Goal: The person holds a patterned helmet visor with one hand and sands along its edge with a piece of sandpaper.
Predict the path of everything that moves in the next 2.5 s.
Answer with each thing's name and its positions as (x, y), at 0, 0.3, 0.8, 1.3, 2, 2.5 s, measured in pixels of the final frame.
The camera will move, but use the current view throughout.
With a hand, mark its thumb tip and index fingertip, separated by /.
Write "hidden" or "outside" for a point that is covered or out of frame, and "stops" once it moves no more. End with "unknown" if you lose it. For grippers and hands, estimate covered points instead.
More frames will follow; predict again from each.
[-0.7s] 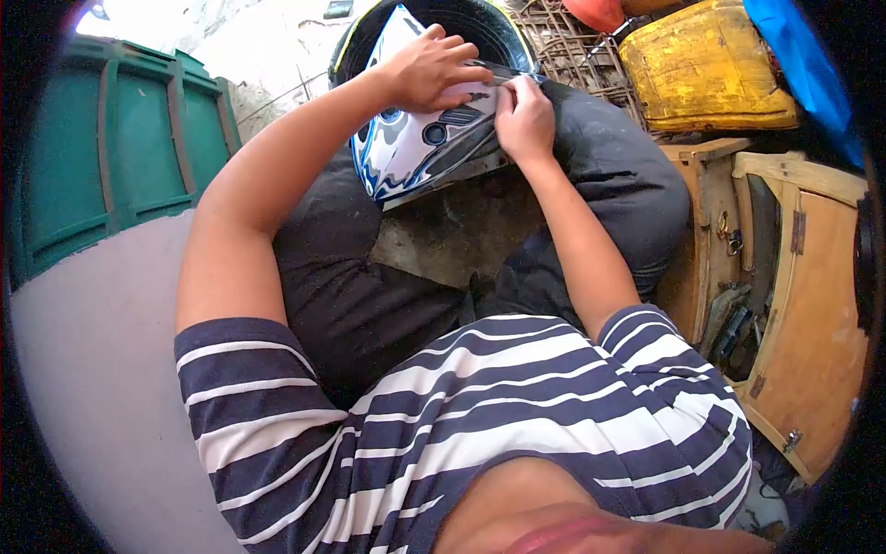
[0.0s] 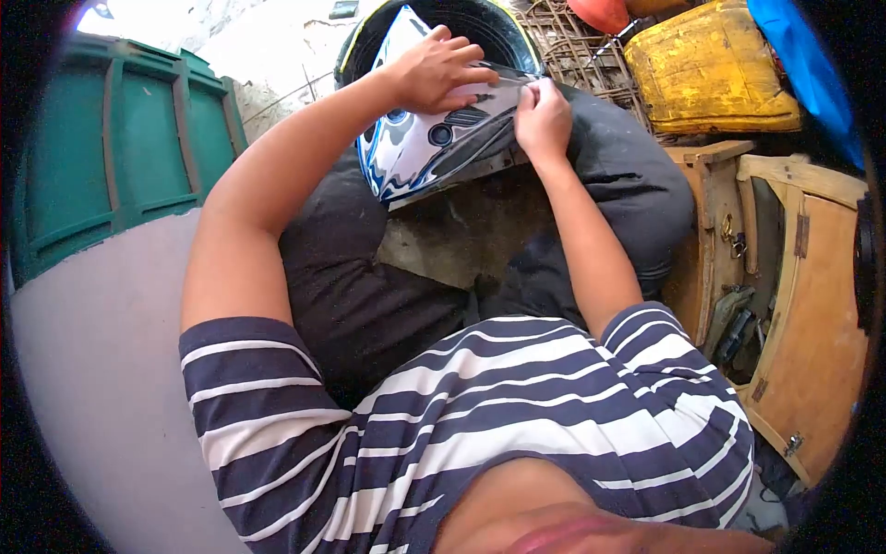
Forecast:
small piece of sandpaper: (533, 90) (530, 91) (525, 91) (510, 96) (521, 92) (532, 88)
right hand: (524, 88)/(528, 90) (523, 87)/(525, 92) (519, 89)/(523, 90) (503, 100)/(508, 102) (514, 90)/(517, 93) (526, 84)/(529, 88)

